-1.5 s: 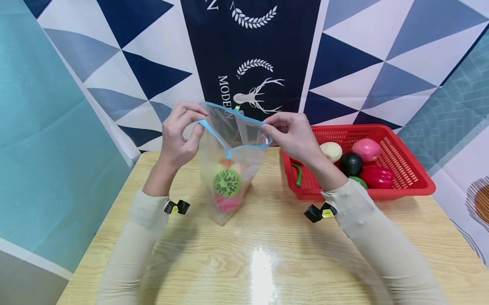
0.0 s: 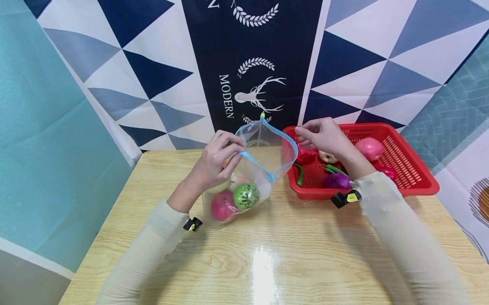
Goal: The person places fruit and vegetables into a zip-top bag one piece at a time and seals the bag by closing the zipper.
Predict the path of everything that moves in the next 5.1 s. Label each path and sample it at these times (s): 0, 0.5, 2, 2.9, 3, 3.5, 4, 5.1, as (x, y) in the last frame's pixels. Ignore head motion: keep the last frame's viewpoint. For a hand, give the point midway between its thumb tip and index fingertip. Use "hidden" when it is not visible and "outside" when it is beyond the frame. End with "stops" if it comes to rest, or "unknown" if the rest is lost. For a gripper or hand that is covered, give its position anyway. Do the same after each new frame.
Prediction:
pale cream round fruit: (329, 156) (329, 156) (331, 150) (321, 136) (318, 135) (309, 126) (294, 130) (262, 178)
right hand: (304, 132) (321, 140) (334, 147) (326, 132) (324, 131) (316, 121) (308, 133) (313, 149)

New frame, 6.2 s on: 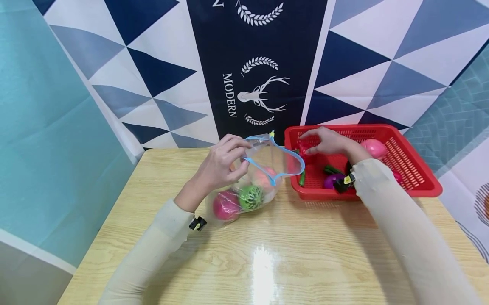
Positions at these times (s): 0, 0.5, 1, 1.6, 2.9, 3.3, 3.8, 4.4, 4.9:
red bell pepper: (307, 150) (309, 152) (308, 152) (310, 148) (288, 145) (281, 154) (276, 155) (269, 164) (269, 164)
right hand: (312, 146) (312, 153) (311, 155) (315, 147) (294, 143) (289, 153) (292, 150) (316, 145) (336, 137)

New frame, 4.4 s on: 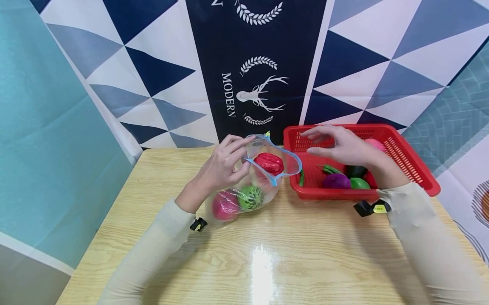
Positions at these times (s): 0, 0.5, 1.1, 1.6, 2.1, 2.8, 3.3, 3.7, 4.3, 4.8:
dark green avocado: (356, 170) (356, 170) (356, 170) (346, 166) (346, 167) (339, 153) (319, 144) (303, 142) (277, 164) (280, 171)
right hand: (314, 144) (335, 137) (352, 156) (354, 164) (354, 165) (346, 151) (326, 144) (311, 145) (287, 164) (287, 167)

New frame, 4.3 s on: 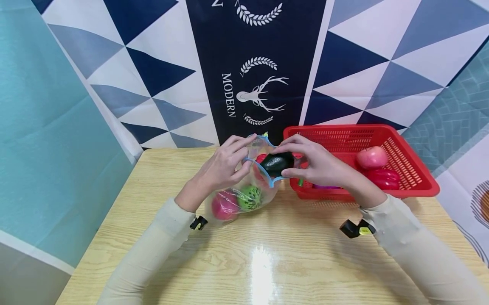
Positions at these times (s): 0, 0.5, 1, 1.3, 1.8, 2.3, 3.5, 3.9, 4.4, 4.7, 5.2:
dark green avocado: (277, 164) (279, 171) (282, 174) stops
purple onion: (325, 186) (325, 186) (325, 186) (325, 186) (327, 181) (327, 180) (310, 151) (293, 140) (266, 154) stops
right hand: (287, 164) (286, 167) (313, 154) (320, 161) (328, 175) (330, 180) (320, 146) (306, 137) (282, 155) (284, 155) (299, 161)

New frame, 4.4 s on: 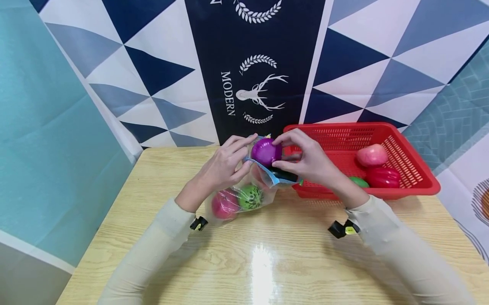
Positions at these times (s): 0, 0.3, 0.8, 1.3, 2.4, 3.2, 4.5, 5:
clear zip-top bag with blue zipper: (250, 178) (250, 178) (251, 179) (242, 170) (235, 165) (246, 171) stops
red bell pepper: (259, 173) (259, 173) (259, 173) (235, 167) (222, 166) (241, 170) stops
dark green avocado: (283, 175) (283, 175) (283, 175) (266, 162) (250, 173) (265, 181) stops
purple onion: (266, 152) (264, 155) (266, 155) (245, 144) (237, 143) (253, 149) stops
left hand: (256, 162) (258, 162) (255, 164) (233, 149) (228, 138) (239, 156) stops
right hand: (282, 154) (283, 153) (298, 160) (295, 139) (289, 128) (305, 139) (319, 173) (320, 170)

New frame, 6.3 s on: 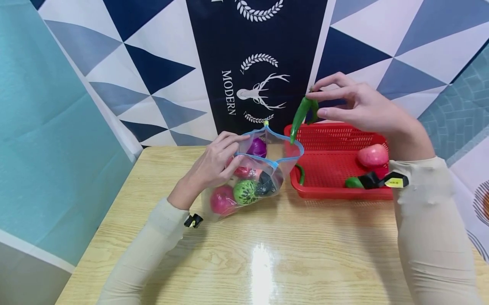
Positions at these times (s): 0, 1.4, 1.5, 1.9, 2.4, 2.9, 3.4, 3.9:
pair of long green chili peppers: (305, 113) (275, 152) (275, 151) (276, 149) (277, 149) stops
left hand: (245, 159) (243, 157) (243, 157) (240, 156) (238, 146) (238, 151) stops
right hand: (323, 109) (282, 152) (283, 151) (303, 132) (311, 151) (307, 166) stops

